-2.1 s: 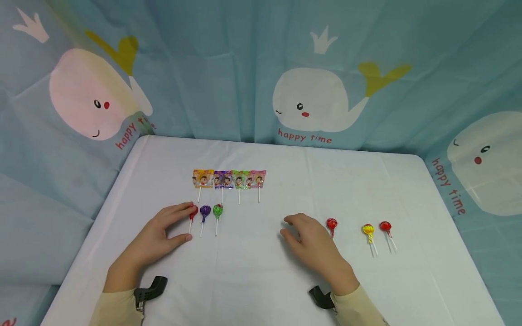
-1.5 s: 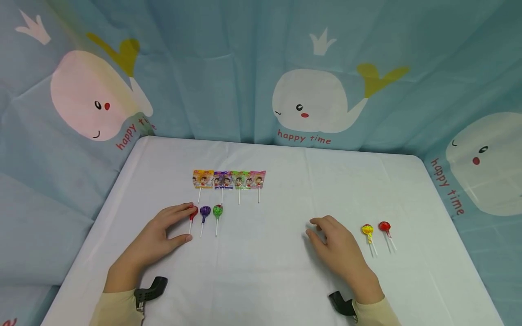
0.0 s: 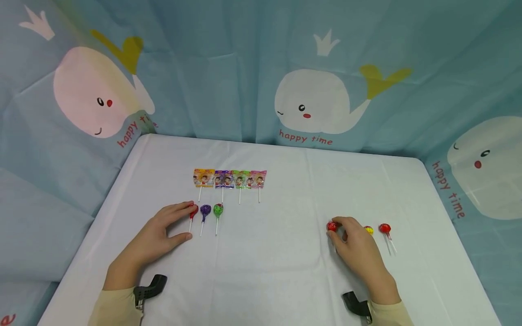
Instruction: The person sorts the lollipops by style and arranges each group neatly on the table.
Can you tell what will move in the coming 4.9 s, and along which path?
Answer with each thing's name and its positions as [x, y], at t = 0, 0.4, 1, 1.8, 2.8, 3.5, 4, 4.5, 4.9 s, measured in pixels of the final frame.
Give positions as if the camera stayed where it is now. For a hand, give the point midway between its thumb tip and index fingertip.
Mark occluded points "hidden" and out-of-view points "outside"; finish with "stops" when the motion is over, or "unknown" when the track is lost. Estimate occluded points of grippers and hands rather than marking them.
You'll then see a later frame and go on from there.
red round lollipop: [332, 229] [332, 230] [323, 230] [305, 224] [286, 221] [271, 220] [258, 217] [251, 213] [244, 213]
right hand: [327, 230] [327, 231] [318, 231] [299, 225] [279, 222] [264, 221] [251, 219] [244, 215] [237, 214]

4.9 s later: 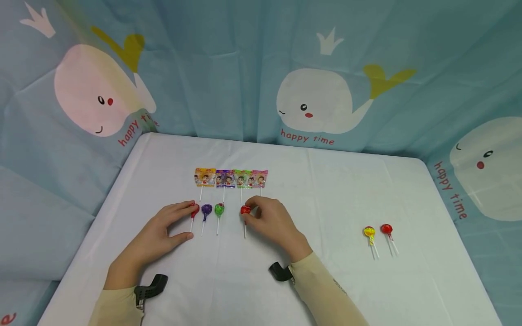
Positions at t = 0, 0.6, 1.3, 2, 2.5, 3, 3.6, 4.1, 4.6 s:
red round lollipop: [245, 213] [236, 211] stops
right hand: [238, 214] [229, 212] [226, 213] [227, 212] [229, 211] [234, 212] [251, 218] [260, 221] [270, 224]

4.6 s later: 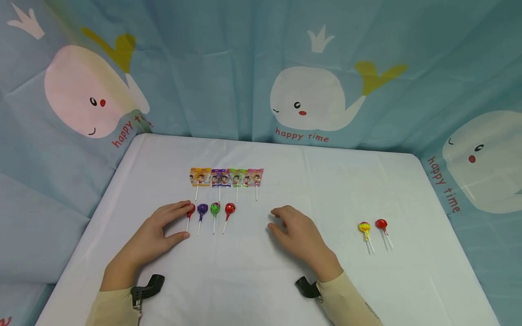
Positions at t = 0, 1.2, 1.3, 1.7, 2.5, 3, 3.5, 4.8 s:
right hand: [265, 223] [296, 220] [299, 220] [310, 220] [328, 221] [341, 223] [350, 224] [358, 228]

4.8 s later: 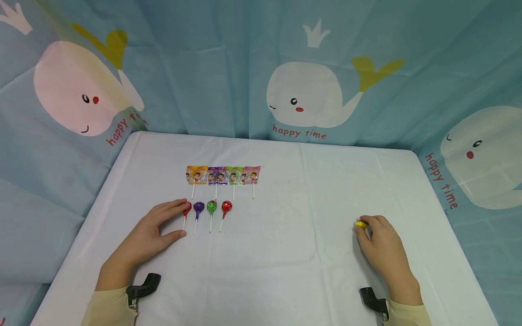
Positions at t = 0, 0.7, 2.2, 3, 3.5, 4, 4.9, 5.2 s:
yellow round lollipop: [360, 225] [358, 226] [331, 215] [321, 212] [311, 210] [303, 209] [287, 210] [282, 211]
right hand: [355, 226] [354, 226] [326, 215] [316, 213] [307, 210] [297, 208] [281, 210] [276, 210]

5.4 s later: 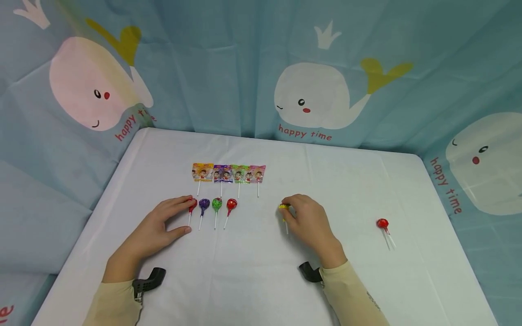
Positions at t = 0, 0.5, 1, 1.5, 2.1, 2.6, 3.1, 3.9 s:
yellow round lollipop: [284, 209] [277, 210] [267, 209] [258, 208] [250, 207] [245, 208] stops
right hand: [277, 209] [269, 210] [260, 209] [252, 208] [242, 208] [238, 207] stops

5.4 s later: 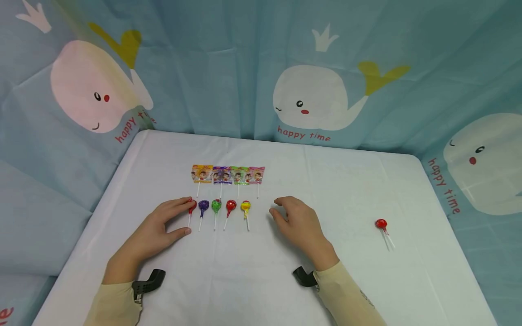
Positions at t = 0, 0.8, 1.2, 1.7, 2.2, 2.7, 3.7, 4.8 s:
right hand: [268, 209] [286, 211] [293, 211] [299, 211] [308, 211] [318, 211] [344, 212] [369, 218]

